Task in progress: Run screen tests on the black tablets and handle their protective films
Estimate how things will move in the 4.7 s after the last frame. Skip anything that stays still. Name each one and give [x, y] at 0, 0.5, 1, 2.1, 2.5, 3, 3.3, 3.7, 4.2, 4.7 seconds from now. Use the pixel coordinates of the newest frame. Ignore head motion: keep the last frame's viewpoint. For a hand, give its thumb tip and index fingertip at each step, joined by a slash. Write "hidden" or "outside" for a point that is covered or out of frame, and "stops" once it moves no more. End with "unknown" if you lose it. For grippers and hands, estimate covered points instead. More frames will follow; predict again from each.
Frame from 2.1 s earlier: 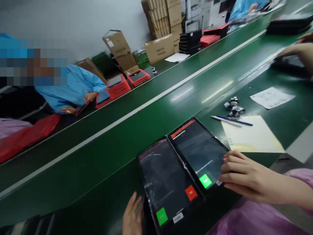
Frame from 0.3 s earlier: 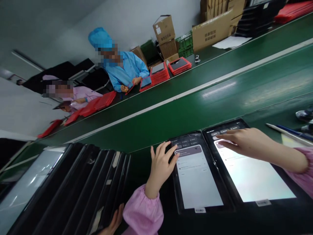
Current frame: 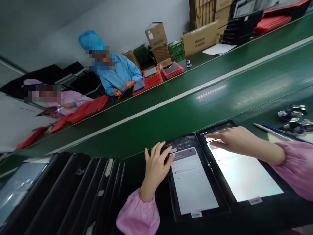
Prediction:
black tablet: [192, 176] [192, 176] [192, 176] [192, 176] [192, 173] [195, 181] [179, 157] [175, 116] stops
black tablet: [240, 164] [240, 164] [240, 164] [240, 164] [240, 164] [240, 164] [221, 136] [200, 106] [209, 105] [209, 105]
left hand: [170, 155]/[171, 147] [170, 155]/[171, 148] [180, 199]/[181, 182] [189, 157]/[184, 144] [174, 169]/[168, 160] [169, 173]/[175, 176] [156, 150]/[162, 157] [159, 116]/[161, 118] [194, 139]/[194, 135] [178, 188]/[178, 173]

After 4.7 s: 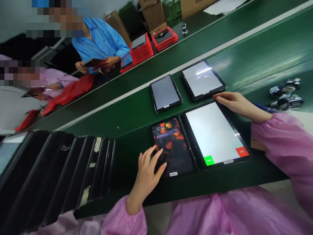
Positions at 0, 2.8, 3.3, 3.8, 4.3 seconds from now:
clear protective film: hidden [207, 128] [210, 124] [197, 91] [203, 95]
left hand: [161, 161]/[162, 149] [175, 126]/[183, 126] [179, 121]/[188, 116] [171, 116]/[171, 117] [173, 131]/[173, 128]

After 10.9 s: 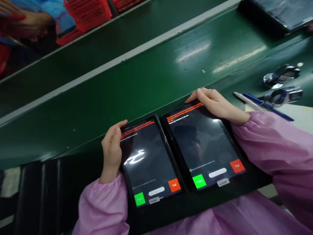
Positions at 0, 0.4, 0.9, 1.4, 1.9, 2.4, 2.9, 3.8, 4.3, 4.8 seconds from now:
left hand: [119, 126]/[125, 123] [137, 131]/[136, 127] [136, 132]/[137, 129] [134, 133]/[136, 131] [110, 147]/[117, 136] [136, 201]/[125, 183] [122, 183]/[122, 169] [132, 150]/[135, 142] [131, 151]/[135, 142] [137, 152]/[139, 140]
right hand: [194, 90]/[185, 105] [190, 93]/[191, 105] [189, 95]/[190, 105] [190, 95]/[190, 105] [203, 104]/[199, 106] [219, 202]/[207, 200] [204, 188]/[196, 174] [175, 126]/[175, 121] [177, 127]/[175, 122] [177, 123]/[175, 123]

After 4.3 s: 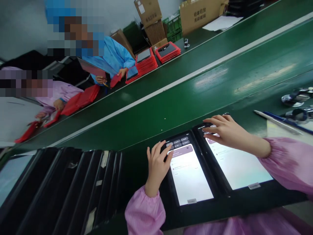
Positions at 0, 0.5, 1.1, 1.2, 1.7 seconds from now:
left hand: [168, 151]/[171, 145] [174, 152]/[174, 143] [189, 151]/[187, 141] [191, 153]/[189, 143] [183, 152]/[179, 142]
right hand: [205, 133]/[202, 132] [205, 132]/[202, 132] [225, 119]/[220, 107] [224, 120]/[219, 108] [233, 125]/[222, 108]

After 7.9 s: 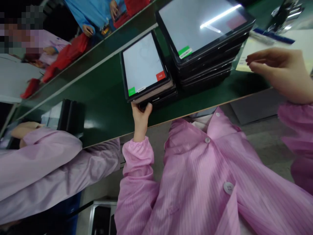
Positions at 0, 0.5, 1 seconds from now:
stack of black tablets: [145, 67] [139, 81] [140, 67]
left hand: [149, 103]/[142, 94] [151, 110]/[140, 109] [118, 83]/[111, 58]
right hand: [245, 67]/[244, 62] [273, 34]/[280, 17] [272, 22]/[273, 20]

